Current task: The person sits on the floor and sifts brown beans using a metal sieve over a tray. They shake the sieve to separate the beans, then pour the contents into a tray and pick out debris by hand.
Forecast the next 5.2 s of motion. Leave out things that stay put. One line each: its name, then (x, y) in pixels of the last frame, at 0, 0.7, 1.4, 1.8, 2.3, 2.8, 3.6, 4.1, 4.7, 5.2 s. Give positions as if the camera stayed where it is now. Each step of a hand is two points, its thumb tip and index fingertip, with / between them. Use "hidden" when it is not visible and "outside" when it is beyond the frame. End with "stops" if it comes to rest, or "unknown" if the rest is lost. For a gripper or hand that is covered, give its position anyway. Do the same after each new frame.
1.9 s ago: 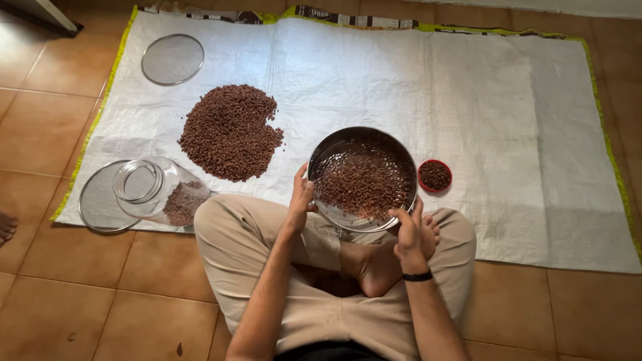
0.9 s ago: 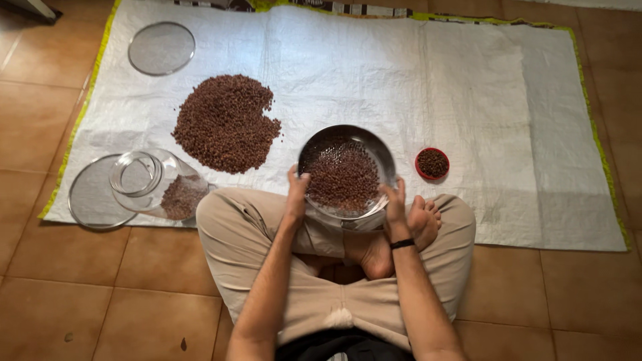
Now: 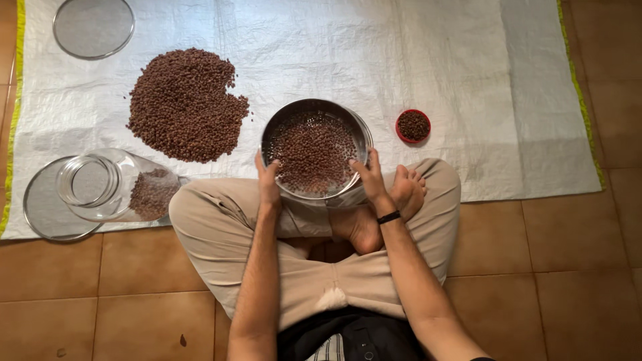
round metal sieve: (314, 149) (323, 145) (325, 146) (329, 149) (329, 144) (328, 145) (333, 141) (334, 144) stops
left hand: (283, 161)/(268, 144) (287, 157)/(271, 139) (287, 160)/(273, 138) (291, 163)/(277, 139) (290, 159)/(277, 140) (291, 159)/(274, 139) (293, 167)/(280, 125) (290, 165)/(285, 127) (293, 161)/(285, 130) (295, 168)/(287, 148)
right hand: (358, 160)/(367, 144) (357, 157)/(359, 144) (364, 157)/(364, 142) (368, 159)/(367, 144) (370, 154)/(369, 141) (369, 160)/(368, 144) (374, 148)/(374, 144) (372, 150)/(373, 145) (374, 149)/(373, 139) (371, 156)/(372, 133)

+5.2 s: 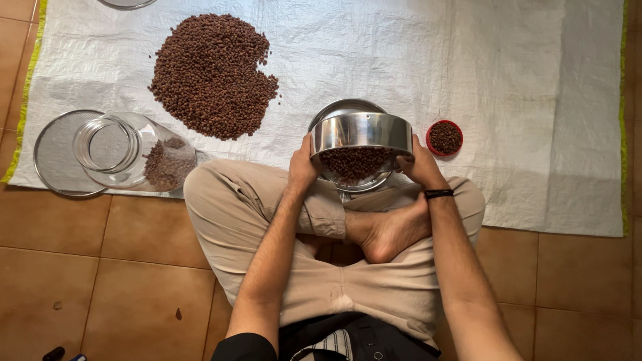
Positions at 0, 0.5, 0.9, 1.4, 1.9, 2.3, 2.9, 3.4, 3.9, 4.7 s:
round metal sieve: (361, 142) (362, 146) (353, 146) (354, 145) (373, 150) (377, 154) (367, 152) (353, 154) (349, 154) (371, 160)
left hand: (314, 154)/(310, 131) (315, 158)/(310, 136) (308, 153)/(305, 133) (309, 151)/(304, 132) (328, 163)/(320, 137) (333, 168)/(325, 140) (322, 156)/(317, 136) (309, 152)/(303, 136) (304, 145)/(298, 134) (321, 157)/(317, 139)
right hand: (398, 158)/(405, 134) (398, 162)/(404, 138) (390, 165)/(400, 142) (386, 164)/(399, 144) (411, 158)/(413, 137) (418, 152)/(417, 138) (407, 153)/(411, 141) (384, 168)/(397, 144) (382, 171)/(395, 148) (408, 152)/(412, 136)

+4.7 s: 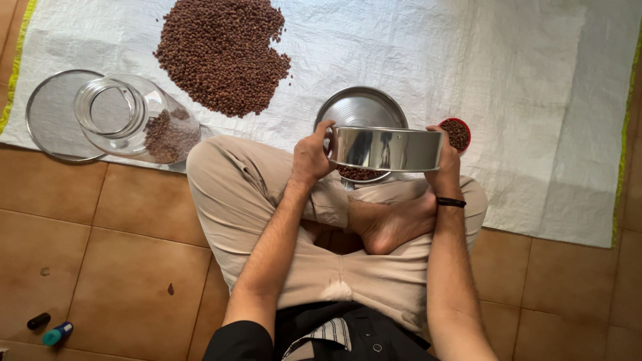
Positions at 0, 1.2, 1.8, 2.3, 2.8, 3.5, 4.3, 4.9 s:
round metal sieve: (385, 148) (387, 153) (391, 139) (316, 100) (282, 80) (298, 89) (326, 122) (341, 135)
round steel tray: (361, 133) (361, 133) (361, 133) (361, 133) (364, 142) (390, 129) (441, 109) (418, 109)
left hand: (334, 140)/(332, 121) (342, 151)/(334, 126) (317, 133)/(327, 107) (260, 110)/(260, 96) (238, 114)/(231, 104) (252, 109)/(242, 96) (287, 110)/(279, 97) (305, 118)/(301, 106)
right hand: (423, 144)/(429, 128) (428, 142)/(436, 126) (437, 133)/(456, 116) (402, 117)/(417, 97) (406, 133)/(412, 126) (433, 118)/(433, 118) (476, 132)/(471, 133) (449, 141)/(451, 134)

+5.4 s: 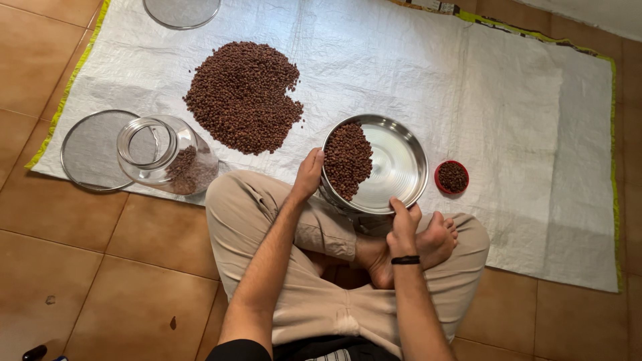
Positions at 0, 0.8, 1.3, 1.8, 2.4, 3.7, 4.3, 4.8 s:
round steel tray: (374, 164) (357, 171) (355, 174) (359, 170) (364, 178) (364, 171) (368, 176) (365, 170)
left hand: (322, 150)/(327, 151) (313, 151)/(308, 153) (312, 155)/(308, 153) (318, 172)/(307, 163) (323, 169)/(317, 149) (321, 171)/(315, 151) (325, 174)/(319, 152) (323, 165)/(318, 148)
right hand: (394, 196)/(400, 191) (371, 205)/(385, 198) (396, 163)/(400, 156) (403, 159)/(403, 154) (405, 180)/(413, 178) (405, 189)/(414, 173) (406, 197)/(418, 179) (391, 197)/(402, 176)

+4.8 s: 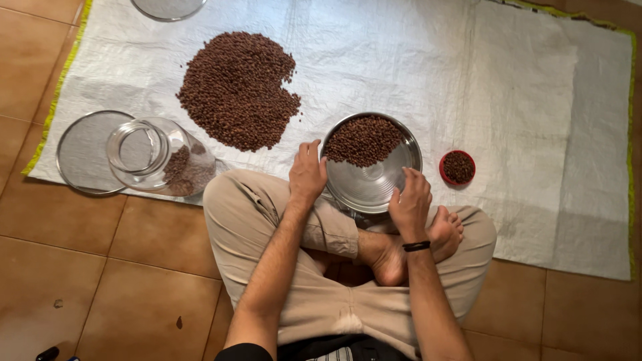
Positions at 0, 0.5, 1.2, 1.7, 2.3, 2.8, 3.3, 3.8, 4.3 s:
left hand: (324, 160)/(319, 141) (337, 168)/(344, 160) (344, 169)/(348, 166) (340, 157)/(340, 157) (355, 167)/(353, 168) (351, 163)/(351, 163) (354, 169)/(357, 171) (358, 181)/(358, 178) (355, 175)/(356, 169)
right hand: (395, 190)/(407, 168) (376, 176)/(374, 156) (375, 174)/(373, 167) (370, 167)/(371, 163) (393, 163)/(389, 162) (375, 179)/(377, 175) (378, 177)/(377, 177) (379, 178)/(379, 166) (384, 180)/(383, 171)

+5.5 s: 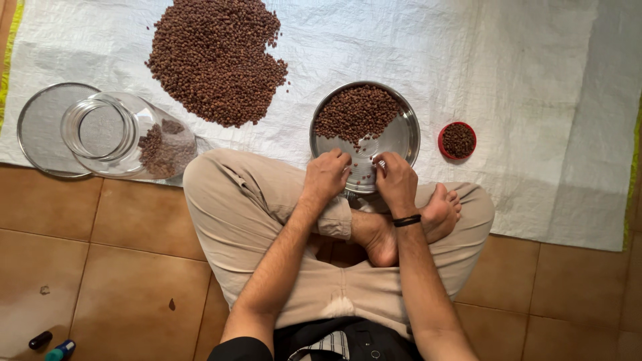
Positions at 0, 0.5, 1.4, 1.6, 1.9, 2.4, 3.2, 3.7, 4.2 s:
left hand: (350, 168)/(346, 162) (349, 164)/(348, 161) (311, 139)/(311, 139) (316, 140)/(316, 138) (345, 152)/(347, 155) (307, 144)/(307, 141) (310, 143)/(310, 139) stops
right hand: (377, 164)/(377, 159) (367, 177)/(366, 172) (374, 167)/(375, 162) (377, 163)/(378, 159) (402, 160)/(396, 161) (370, 153)/(381, 153) (361, 174)/(375, 171) (349, 180)/(361, 174) (366, 153)/(361, 140)

